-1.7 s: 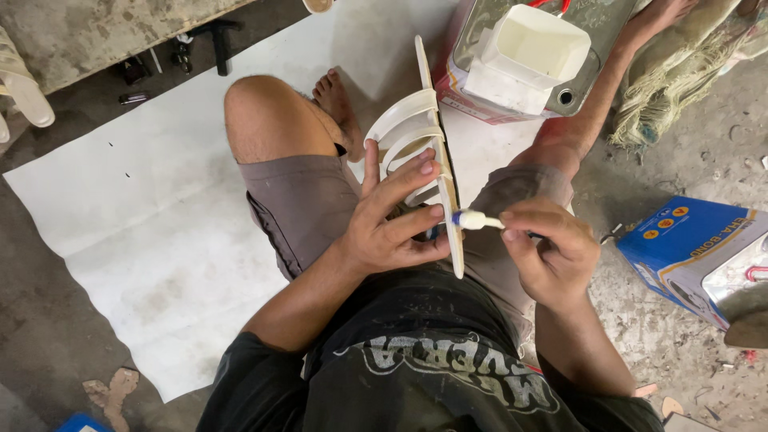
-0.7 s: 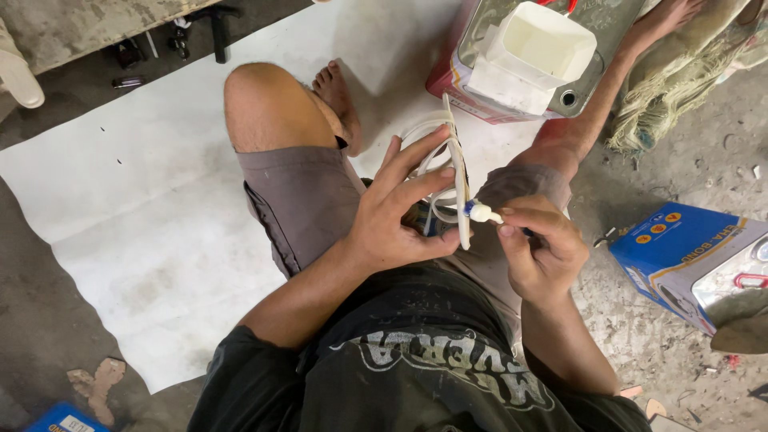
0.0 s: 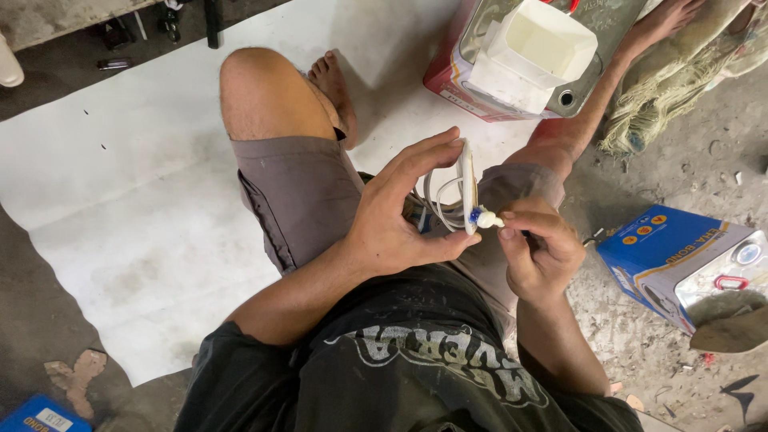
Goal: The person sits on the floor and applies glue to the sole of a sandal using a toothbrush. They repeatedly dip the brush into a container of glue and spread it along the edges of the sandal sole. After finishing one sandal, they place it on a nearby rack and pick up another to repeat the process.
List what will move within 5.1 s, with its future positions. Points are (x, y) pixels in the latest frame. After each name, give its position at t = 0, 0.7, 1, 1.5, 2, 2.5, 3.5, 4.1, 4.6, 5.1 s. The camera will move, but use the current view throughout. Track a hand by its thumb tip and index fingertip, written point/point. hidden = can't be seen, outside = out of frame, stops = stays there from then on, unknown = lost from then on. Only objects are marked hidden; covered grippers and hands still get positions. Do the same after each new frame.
white strappy sandal: (461, 192) (473, 227) (472, 225) (466, 219) (473, 222) (437, 237) (459, 216) (458, 219) (451, 209) (460, 229)
blue and white toothbrush: (504, 224) (529, 186) (529, 191) (513, 216) (523, 222) (549, 132) (498, 194) (506, 196) (500, 222) (503, 213)
left hand: (471, 239)/(456, 144) (460, 231)/(481, 154) (472, 239)/(486, 156) (467, 216)/(476, 137) (465, 224)/(479, 150) (407, 169)/(455, 148) (444, 181)/(445, 130) (447, 187)/(449, 135) (428, 174)/(431, 124) (442, 190)/(450, 138)
right hand: (505, 225)/(511, 219) (535, 190)/(542, 179) (533, 197)/(541, 187) (515, 212)/(519, 211) (525, 214)/(527, 207) (551, 136)/(550, 125) (500, 198)/(505, 186) (509, 198)/(514, 190) (501, 221)/(505, 214) (507, 210)/(511, 200)

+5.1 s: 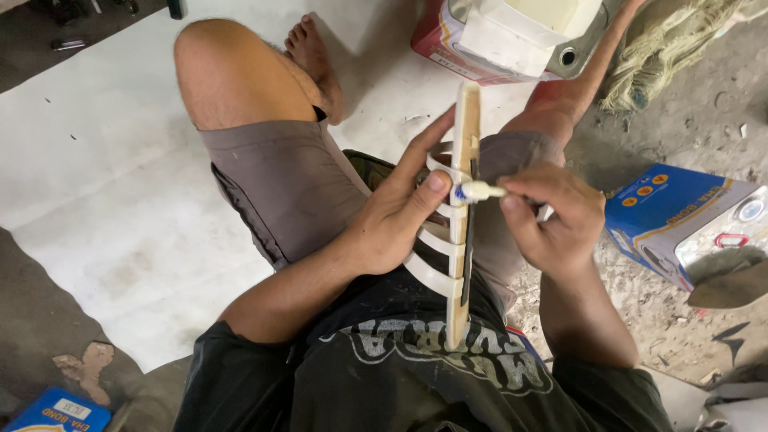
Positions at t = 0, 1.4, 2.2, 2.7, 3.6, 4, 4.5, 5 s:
white strappy sandal: (457, 216) (430, 169) (437, 170) (443, 178) (424, 155) (431, 157) (445, 169) (481, 142)
blue and white toothbrush: (504, 192) (544, 126) (501, 211) (505, 205) (510, 233) (514, 212) (519, 194) (574, 204)
left hand: (436, 176)/(443, 111) (417, 188)/(393, 87) (434, 189)/(392, 89) (445, 253)/(399, 91) (437, 224)/(366, 78) (440, 229)/(377, 84) (440, 215)/(398, 80) (469, 203)/(448, 112)
right hand: (508, 189)/(512, 178) (549, 130)/(544, 118) (506, 207)/(507, 200) (509, 205)/(512, 198) (508, 228)/(519, 220) (517, 207)/(523, 200) (515, 200)/(521, 182) (525, 169)/(550, 173)

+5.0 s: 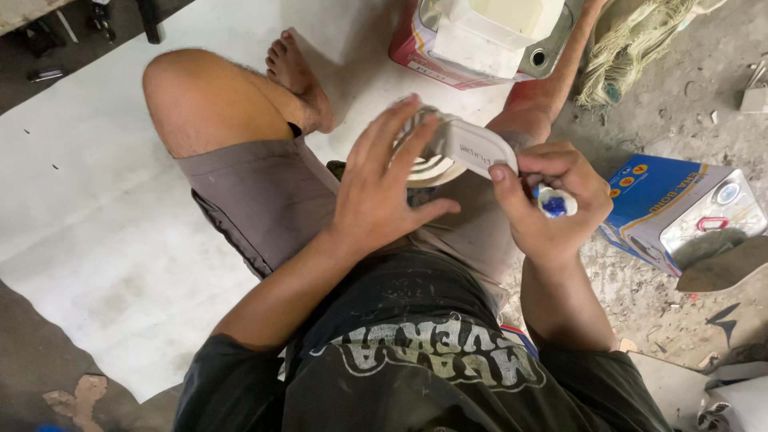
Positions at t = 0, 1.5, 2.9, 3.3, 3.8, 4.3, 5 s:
white strappy sandal: (454, 146) (423, 137) (467, 197) (455, 216) (442, 206) (441, 199) (440, 180)
blue and white toothbrush: (548, 199) (474, 180) (524, 141) (524, 149) (514, 165) (517, 163) (513, 184)
left hand: (449, 206)/(417, 120) (429, 186)/(425, 201) (453, 211)/(471, 131) (452, 201)/(462, 99) (433, 172)/(438, 71) (432, 172)/(433, 74) (430, 173)/(432, 82)
right hand: (498, 169)/(523, 172) (479, 192)/(478, 176) (528, 152)/(539, 137) (527, 152)/(537, 141) (516, 164)/(525, 162) (523, 162)/(528, 158) (522, 176)/(523, 170)

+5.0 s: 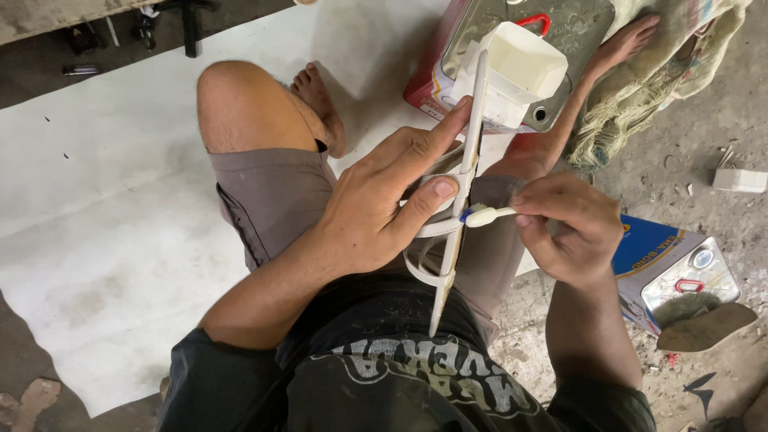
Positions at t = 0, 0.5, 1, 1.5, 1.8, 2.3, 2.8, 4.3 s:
white strappy sandal: (456, 196) (422, 225) (408, 198) (427, 184) (419, 178) (423, 182) (409, 166) (516, 164)
blue and white toothbrush: (514, 211) (544, 71) (559, 121) (482, 200) (484, 222) (484, 212) (483, 228) (679, 74)
left hand: (449, 188)/(457, 113) (390, 169)/(434, 169) (383, 187)/(388, 136) (428, 214)/(406, 125) (423, 207)/(399, 121) (429, 212)/(402, 129) (423, 203)/(390, 121) (467, 150)/(516, 121)
right hand: (521, 205)/(523, 199) (559, 80)/(556, 66) (570, 126)/(568, 117) (490, 204)/(491, 195) (489, 222)/(489, 214) (489, 212)/(489, 205) (486, 228)/(488, 222) (659, 115)/(626, 132)

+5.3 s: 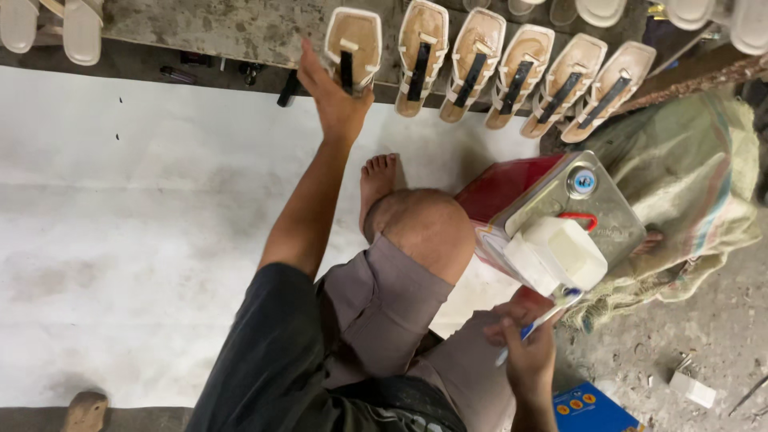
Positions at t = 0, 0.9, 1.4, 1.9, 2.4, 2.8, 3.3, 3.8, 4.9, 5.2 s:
white strappy sandal: (352, 50) (364, 15) (375, 70) stops
blue and white toothbrush: (536, 322) (516, 322) (510, 314) (473, 303) (444, 305) (445, 306) (447, 282) (482, 296) (589, 282) (598, 285)
white strappy sandal: (82, 22) (82, 22) (82, 22) (82, 22) (82, 22) (82, 22) (70, 48) (453, 203) (457, 361) (458, 351)
left hand: (370, 88)/(301, 38) (376, 51)/(321, 8) (369, 145)/(310, 107) (313, 359)/(318, 341) (288, 298)/(277, 266) (140, 109)/(123, 84) (59, 93)/(57, 76) (411, 308)/(395, 287) (452, 347)/(451, 311) (448, 352)/(449, 300)
right hand: (510, 320)/(516, 312) (490, 320)/(496, 319) (484, 312)/(490, 311) (449, 306)/(458, 307) (436, 314)/(437, 313) (434, 305)/(436, 310) (437, 293)/(438, 299) (445, 306)/(463, 285) (591, 296)/(592, 285) (610, 308)/(606, 296)

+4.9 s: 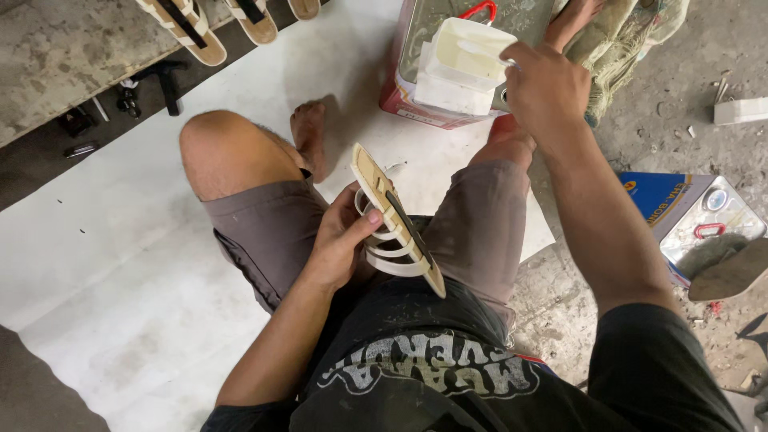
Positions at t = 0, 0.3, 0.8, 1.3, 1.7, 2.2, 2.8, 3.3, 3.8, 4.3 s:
blue and white toothbrush: (502, 58) (502, 52) (463, 164) (435, 181) (437, 202) (439, 207) (436, 212) (439, 208) (439, 199) (438, 174)
white strappy sandal: (394, 222) (383, 213) (362, 150) (359, 144) (361, 150) (363, 152) (365, 154) (370, 164) (374, 185) (381, 190)
left hand: (379, 213)/(380, 185) (375, 220)/(364, 176) (395, 204)/(352, 171) (390, 203)/(378, 197) (393, 208)/(368, 197) (393, 214)/(363, 197) (397, 217)/(371, 187) (396, 223)/(366, 169) (404, 244)/(354, 173) (399, 245)/(372, 159)
right hand: (512, 70)/(508, 58) (528, 66)/(518, 57) (473, 176)/(474, 160) (443, 189)/(446, 177) (444, 203)/(443, 195) (441, 210)/(444, 198) (438, 214)/(442, 204) (440, 209)/(445, 201) (447, 203)/(447, 190) (445, 182)/(449, 169)

